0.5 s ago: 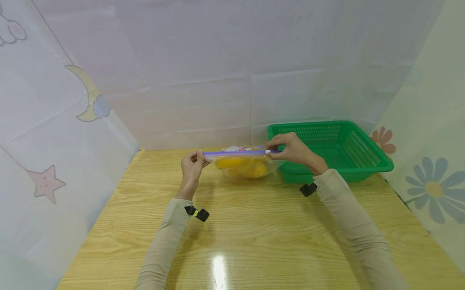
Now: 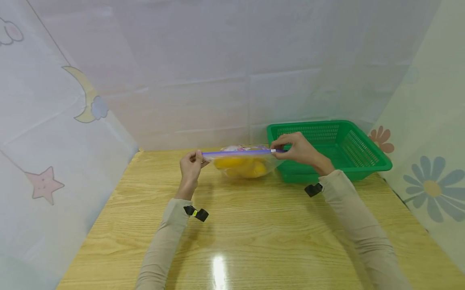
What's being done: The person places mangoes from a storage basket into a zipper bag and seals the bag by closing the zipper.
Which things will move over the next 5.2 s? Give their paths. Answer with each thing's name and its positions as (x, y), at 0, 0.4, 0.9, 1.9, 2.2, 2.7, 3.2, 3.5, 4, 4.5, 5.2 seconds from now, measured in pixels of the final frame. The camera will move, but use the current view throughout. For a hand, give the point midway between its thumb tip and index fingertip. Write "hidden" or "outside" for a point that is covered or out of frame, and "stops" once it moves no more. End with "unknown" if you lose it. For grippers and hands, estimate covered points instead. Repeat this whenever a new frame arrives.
clear patterned zipper bag of mangoes: (241, 164) (243, 163) (242, 164) (242, 164) (243, 165) (245, 168) (245, 171) (245, 172) (245, 175) (245, 176) hidden
left hand: (207, 152) (206, 152) (207, 152) (207, 162) (207, 166) (211, 175) (212, 181) (212, 182) (213, 190) (213, 192) unknown
right hand: (278, 153) (283, 152) (287, 152) (287, 162) (288, 167) (290, 178) (290, 185) (288, 188) (290, 195) (288, 198) unknown

